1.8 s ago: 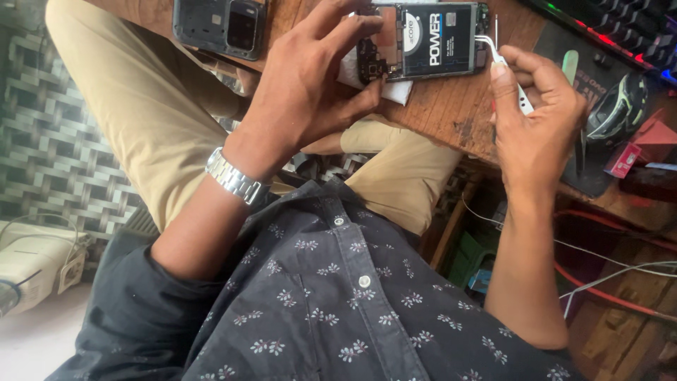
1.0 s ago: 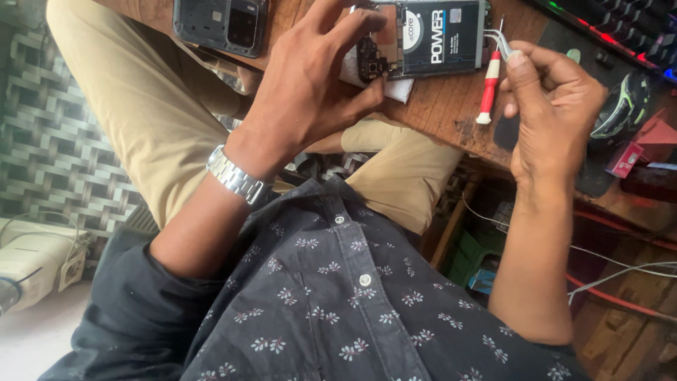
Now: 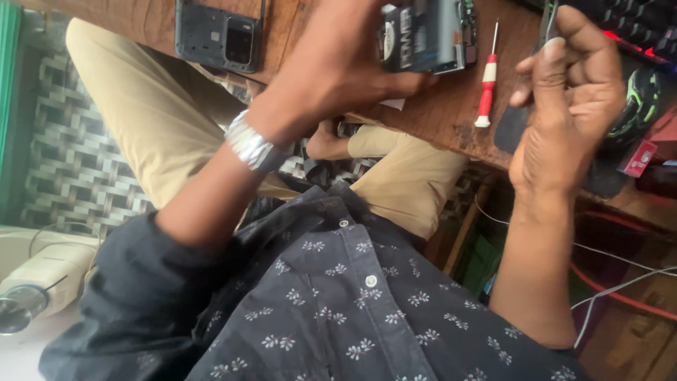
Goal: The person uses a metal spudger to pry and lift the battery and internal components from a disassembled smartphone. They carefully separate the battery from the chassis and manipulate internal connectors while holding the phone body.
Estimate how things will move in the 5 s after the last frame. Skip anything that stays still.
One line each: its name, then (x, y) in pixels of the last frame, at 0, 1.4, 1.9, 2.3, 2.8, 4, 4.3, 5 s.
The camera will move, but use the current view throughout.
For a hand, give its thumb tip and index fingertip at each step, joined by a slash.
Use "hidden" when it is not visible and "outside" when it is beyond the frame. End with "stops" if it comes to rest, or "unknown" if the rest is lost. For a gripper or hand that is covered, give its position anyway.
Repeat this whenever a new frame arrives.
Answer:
silver curved tweezers: (550, 23) (498, 25) (485, 41) stops
right hand: (546, 45)/(550, 27) (458, 30)/(464, 28) (446, 35)/(462, 35) (445, 40)/(461, 39) (445, 34)/(460, 33) (447, 33)/(462, 28) (445, 31)/(459, 32) (447, 32)/(460, 35)

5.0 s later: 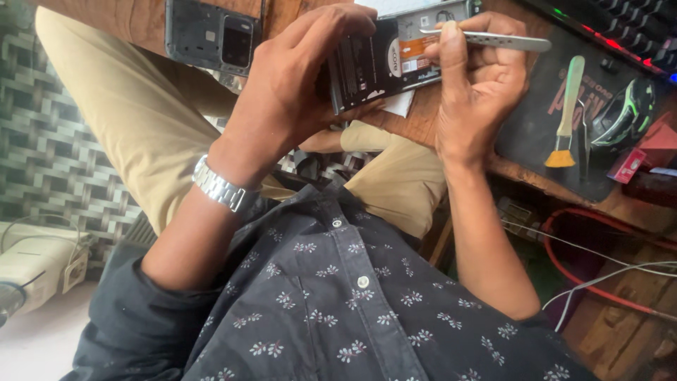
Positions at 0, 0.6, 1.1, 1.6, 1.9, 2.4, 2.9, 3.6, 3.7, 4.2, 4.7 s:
black phone battery: (369, 64) (370, 64) (370, 64) (367, 66) (366, 67) (364, 67) (360, 70) stops
silver curved tweezers: (487, 38) (485, 45) (482, 44) (476, 50) (480, 47) (469, 53) (467, 54) (460, 58) (460, 59) (459, 54) (501, 60)
left hand: (371, 99)/(360, 29) (370, 100)/(362, 35) (368, 104)/(361, 35) (370, 104)/(357, 38) (368, 101)/(357, 37) (370, 99)/(355, 39) (371, 108)/(351, 41) stops
right hand: (449, 28)/(462, 32) (448, 38)/(468, 34) (446, 35)/(464, 37) (441, 39)/(459, 42) (444, 39)/(462, 35) (435, 42)/(450, 44) (434, 45)/(448, 47) (428, 49)/(440, 47) (425, 49)/(439, 45) (426, 46)/(437, 48) (469, 44)/(488, 46)

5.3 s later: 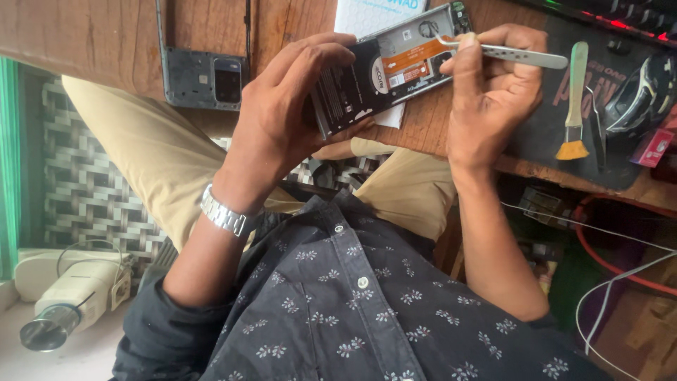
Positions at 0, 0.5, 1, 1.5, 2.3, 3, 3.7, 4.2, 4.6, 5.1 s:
silver curved tweezers: (501, 53) (498, 50) (496, 51) (496, 49) (501, 49) (494, 42) stops
right hand: (467, 42)/(485, 41) (463, 40)/(480, 42) (462, 38)/(482, 40) (460, 36)/(481, 36) (463, 37)/(483, 37) (457, 32)/(477, 35) (457, 29)/(470, 35) stops

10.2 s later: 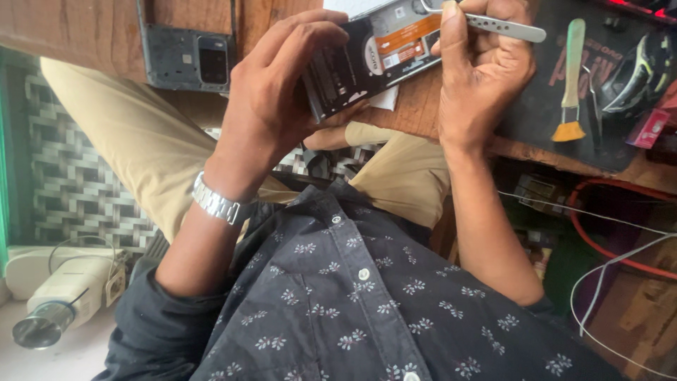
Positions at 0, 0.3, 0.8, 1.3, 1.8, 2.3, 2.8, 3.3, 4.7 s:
silver curved tweezers: (483, 22) (483, 22) (488, 21) (488, 21) (488, 24) (494, 21) (491, 20) (493, 22) (500, 21)
right hand: (453, 8)/(460, 12) (453, 12)/(460, 10) (454, 8)/(462, 10) (454, 7)/(462, 11) (457, 9)/(464, 10) (462, 6)/(470, 8) (459, 6)/(470, 7) (461, 4)/(471, 6) (465, 7)/(480, 8)

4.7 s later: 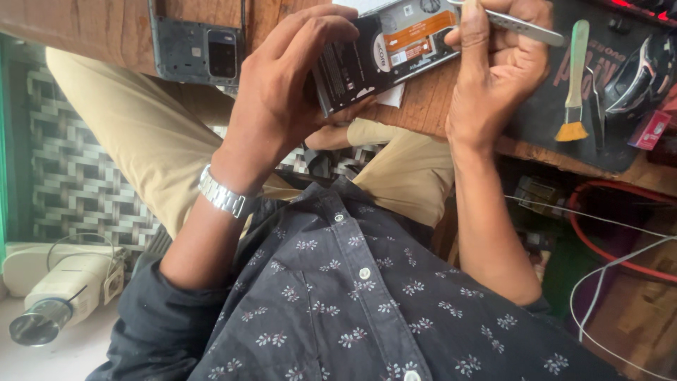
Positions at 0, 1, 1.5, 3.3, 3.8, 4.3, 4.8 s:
black phone battery: (355, 65) (349, 57) (340, 52) (337, 63) (337, 63) (342, 60) (342, 58)
silver curved tweezers: (505, 21) (491, 50) (491, 57) (554, 47) (546, 38) (482, 43) (490, 40)
left hand: (363, 95)/(343, 37) (351, 106)/(344, 14) (373, 68)/outside unknown
right hand: (470, 7)/(484, 9) (455, 41)/(476, 38) (454, 50)/(479, 34) (512, 37)/(537, 31) (504, 35)/(533, 22) (444, 40)/(458, 38) (450, 39)/(468, 36)

